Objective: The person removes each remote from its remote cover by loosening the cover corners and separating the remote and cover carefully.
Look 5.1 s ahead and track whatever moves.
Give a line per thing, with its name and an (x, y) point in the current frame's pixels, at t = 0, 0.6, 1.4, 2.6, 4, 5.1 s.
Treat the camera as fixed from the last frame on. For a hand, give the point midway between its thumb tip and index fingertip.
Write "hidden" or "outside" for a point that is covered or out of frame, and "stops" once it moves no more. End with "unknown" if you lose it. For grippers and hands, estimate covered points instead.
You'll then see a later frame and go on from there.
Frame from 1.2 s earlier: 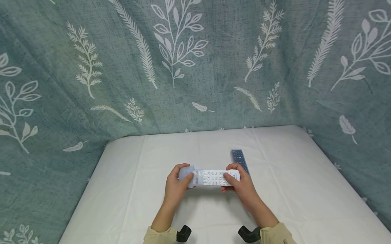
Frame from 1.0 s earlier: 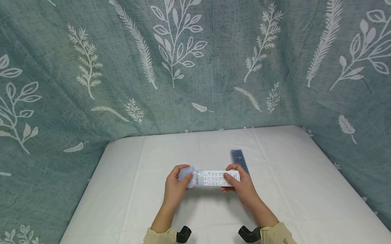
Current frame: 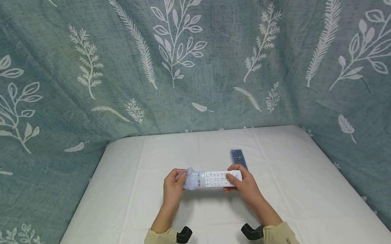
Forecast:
left hand: (192, 171) (191, 170) (189, 171) (185, 172) (184, 171) (182, 171)
right hand: (230, 171) (232, 172) (233, 173) (236, 172) stops

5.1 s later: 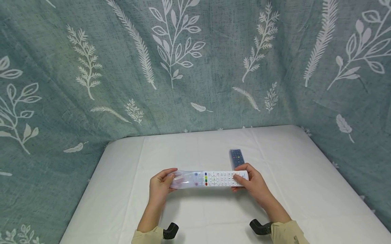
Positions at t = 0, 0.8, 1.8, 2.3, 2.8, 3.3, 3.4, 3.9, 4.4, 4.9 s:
white remote control: (221, 179) (222, 178) (231, 172) (227, 170) (220, 171) (213, 170) (213, 171) (209, 174) (205, 179) (204, 179)
short translucent silicone cover: (187, 179) (182, 179) (171, 177) (175, 179) (181, 180) (180, 180) (180, 180) (180, 179) (182, 178) (183, 178)
left hand: (181, 171) (176, 170) (168, 168) (171, 169) (177, 168) (177, 168) (177, 168) (182, 173) (186, 174) (188, 174)
right hand: (237, 172) (238, 172) (246, 167) (243, 166) (234, 168) (228, 174) (227, 175) (221, 180) (215, 187) (214, 188)

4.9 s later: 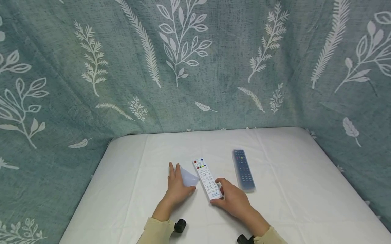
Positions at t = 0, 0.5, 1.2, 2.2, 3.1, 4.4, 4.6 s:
white remote control: (207, 179) (206, 180) (203, 178) (194, 172) stops
short translucent silicone cover: (186, 177) (184, 177) (185, 175) (178, 168) stops
left hand: (191, 173) (188, 175) (188, 174) (183, 165) (182, 164) (198, 157) (205, 157)
right hand: (217, 189) (218, 182) (209, 177) (199, 170) (198, 168) (220, 166) (227, 165)

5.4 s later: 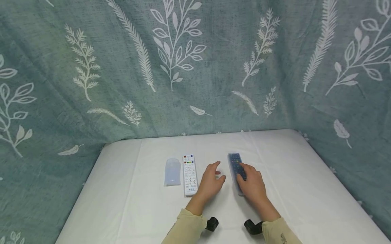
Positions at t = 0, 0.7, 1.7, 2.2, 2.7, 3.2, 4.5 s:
black remote control: (238, 174) (237, 173) (230, 172) (224, 173) (215, 176) (212, 178) (213, 173)
long translucent silicone cover: (238, 174) (237, 173) (230, 172) (224, 173) (215, 176) (212, 178) (213, 173)
left hand: (225, 166) (239, 178) (230, 177) (223, 179) (213, 175) (211, 173) (209, 170)
right hand: (243, 167) (243, 170) (238, 166) (231, 167) (222, 171) (219, 172) (222, 171)

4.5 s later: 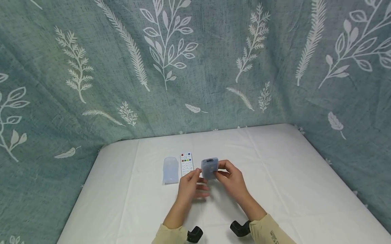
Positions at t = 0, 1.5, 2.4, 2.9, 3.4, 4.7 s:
black remote control: (210, 169) (207, 178) (207, 177) (207, 179) (208, 181) (209, 182)
long translucent silicone cover: (210, 169) (207, 179) (208, 180) (207, 181) (208, 183) (209, 185)
right hand: (218, 168) (219, 165) (212, 159) (211, 161) (212, 162) (214, 164)

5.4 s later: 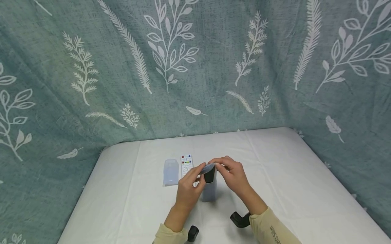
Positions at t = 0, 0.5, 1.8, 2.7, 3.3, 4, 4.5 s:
right hand: (216, 162) (214, 162) (213, 168) (213, 170) (213, 171) stops

